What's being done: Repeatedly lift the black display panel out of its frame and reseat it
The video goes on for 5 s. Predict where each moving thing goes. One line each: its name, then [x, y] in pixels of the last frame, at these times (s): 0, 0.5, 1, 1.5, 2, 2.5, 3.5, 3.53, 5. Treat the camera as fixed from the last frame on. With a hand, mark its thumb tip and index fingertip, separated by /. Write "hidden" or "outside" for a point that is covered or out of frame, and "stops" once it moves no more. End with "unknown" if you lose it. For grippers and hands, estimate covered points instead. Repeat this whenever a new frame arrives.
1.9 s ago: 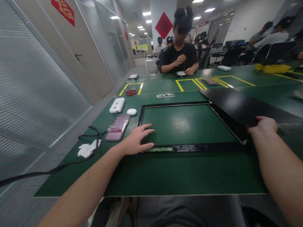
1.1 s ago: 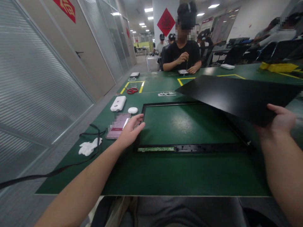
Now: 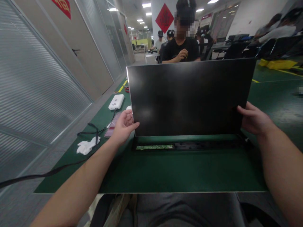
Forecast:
black display panel: [189, 98] [187, 112] [187, 114] [187, 115] [187, 115] [186, 116] [185, 120] stops
left hand: [140, 124]/[134, 113] [144, 129]/[138, 120] [144, 130]/[138, 120] [144, 130]/[139, 120] [144, 130]/[139, 121] [142, 129]/[139, 123] [144, 130]/[142, 124] stops
right hand: [233, 109]/[231, 101] [226, 114]/[224, 108] [223, 117]/[222, 109] [222, 117]/[222, 108] [221, 117]/[222, 109] [219, 117]/[220, 112] [217, 118]/[219, 116] [216, 118]/[219, 116] [216, 118]/[220, 118]

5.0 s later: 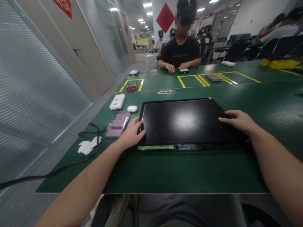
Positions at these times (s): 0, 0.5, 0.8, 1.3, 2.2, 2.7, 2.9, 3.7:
left hand: [145, 131]/[145, 124] [145, 131]/[145, 123] [145, 131]/[144, 123] [144, 130]/[141, 119] [139, 127]/[141, 124] [139, 126]/[144, 121] [140, 124]/[141, 116] [142, 121]/[136, 114]
right hand: [217, 119]/[222, 118] [217, 120]/[221, 119] [216, 120]/[218, 117] [223, 117]/[222, 112] [228, 120]/[223, 116] stops

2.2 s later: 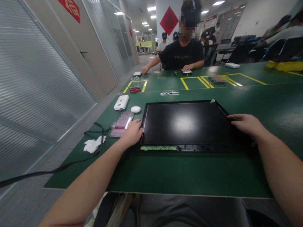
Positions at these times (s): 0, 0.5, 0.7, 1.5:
left hand: [142, 128]/[144, 125] [142, 126]/[147, 121] [143, 125]/[145, 116] [145, 122]/[140, 115]

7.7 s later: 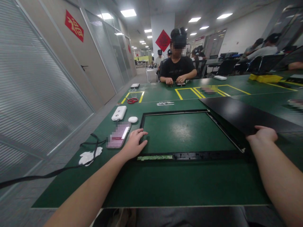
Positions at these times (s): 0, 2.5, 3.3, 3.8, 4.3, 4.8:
black display panel: [246, 115] hidden [174, 125] [172, 126] [177, 127] [180, 127]
left hand: [146, 141]/[147, 134] [126, 121]/[137, 121] [130, 126]/[133, 118] [131, 125]/[134, 118] [137, 127]/[140, 121] [140, 128]/[143, 121]

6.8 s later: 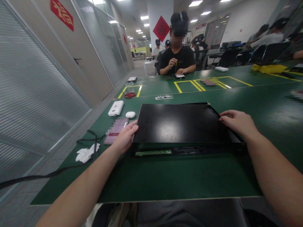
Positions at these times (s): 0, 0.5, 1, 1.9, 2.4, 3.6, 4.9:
left hand: [141, 128]/[143, 120] [141, 128]/[142, 121] [142, 128]/[142, 121] [142, 130]/[142, 123] [141, 130]/[140, 124] [142, 134]/[143, 130] [144, 150]/[148, 131]

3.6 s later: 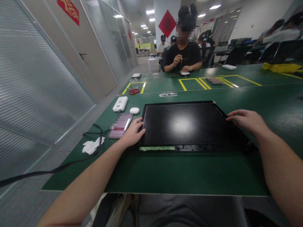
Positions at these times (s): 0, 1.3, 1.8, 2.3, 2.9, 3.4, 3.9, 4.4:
left hand: [146, 130]/[147, 125] [147, 145]/[151, 127] [146, 144]/[151, 128] [146, 143]/[151, 129] [147, 130]/[145, 119] [142, 129]/[144, 125] unknown

